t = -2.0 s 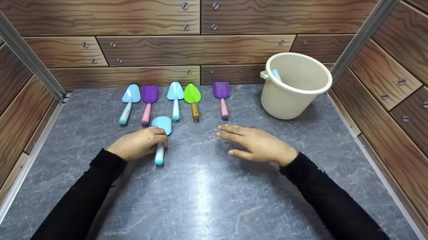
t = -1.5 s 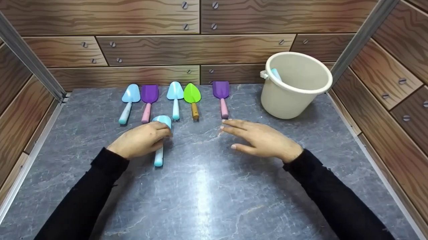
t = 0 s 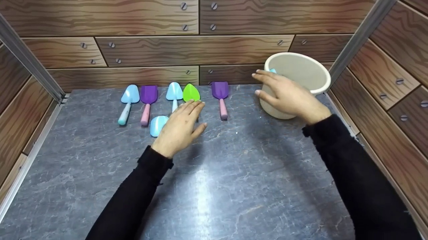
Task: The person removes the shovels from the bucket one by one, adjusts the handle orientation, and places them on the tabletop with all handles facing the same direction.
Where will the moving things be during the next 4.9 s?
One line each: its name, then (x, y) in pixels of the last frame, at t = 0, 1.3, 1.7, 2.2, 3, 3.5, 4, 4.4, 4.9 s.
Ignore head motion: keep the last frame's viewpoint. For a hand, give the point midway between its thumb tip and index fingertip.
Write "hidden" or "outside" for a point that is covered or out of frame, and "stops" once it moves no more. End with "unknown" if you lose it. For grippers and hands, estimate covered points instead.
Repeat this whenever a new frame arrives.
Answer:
light blue toy shovel with turquoise handle tip: (274, 71) (274, 71) (275, 75) (276, 74) (276, 72) (280, 68) (285, 68) (289, 65) (291, 57)
left hand: (212, 117) (233, 123) stops
right hand: (259, 88) (280, 75) (274, 83) (276, 89) (282, 78) (284, 70) (289, 63) (295, 59) (298, 51)

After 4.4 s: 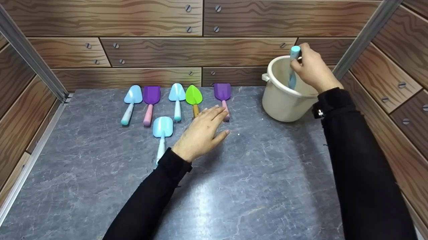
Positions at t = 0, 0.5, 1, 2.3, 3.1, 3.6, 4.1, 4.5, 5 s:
light blue toy shovel with turquoise handle tip: (293, 67) (295, 60) (291, 50) (267, 66) (247, 86) (237, 96) (230, 100) (221, 104) (217, 114)
left hand: (234, 124) (234, 124) (234, 124) (233, 123) (236, 106) (245, 99) (241, 105) (233, 111) (229, 121)
right hand: (298, 62) (301, 53) (300, 47) (279, 65) (267, 88) (257, 99) (250, 102) (246, 105) (249, 110)

